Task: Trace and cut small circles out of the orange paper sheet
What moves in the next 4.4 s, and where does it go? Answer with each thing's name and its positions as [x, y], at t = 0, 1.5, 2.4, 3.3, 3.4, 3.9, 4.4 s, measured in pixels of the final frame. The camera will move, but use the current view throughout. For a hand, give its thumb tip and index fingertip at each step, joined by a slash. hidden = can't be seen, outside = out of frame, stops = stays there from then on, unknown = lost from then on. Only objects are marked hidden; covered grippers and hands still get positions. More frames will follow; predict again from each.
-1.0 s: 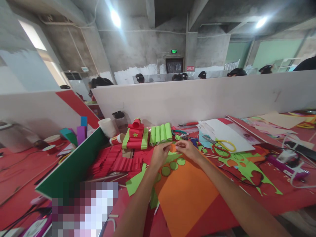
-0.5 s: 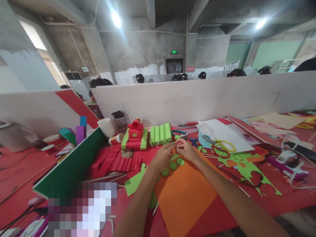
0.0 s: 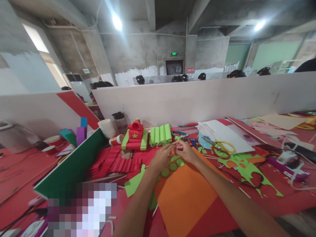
orange paper sheet: [186, 192] [186, 192] [187, 191] [184, 191] [184, 190] [181, 194] [178, 196]
small orange paper circle: [172, 151] [167, 150] [156, 155] stops
left hand: [172, 155]/[177, 148] [172, 150]/[170, 151] [152, 149]/[153, 150] [182, 160]/[176, 159] [181, 156]/[175, 155] [182, 162]/[177, 156] [174, 169]/[174, 161]
right hand: [175, 151]/[173, 146] [175, 149]/[176, 150] [195, 149]/[193, 146] [188, 148]/[186, 148] [187, 148]/[185, 147] [181, 155]/[177, 150] [180, 160]/[178, 159]

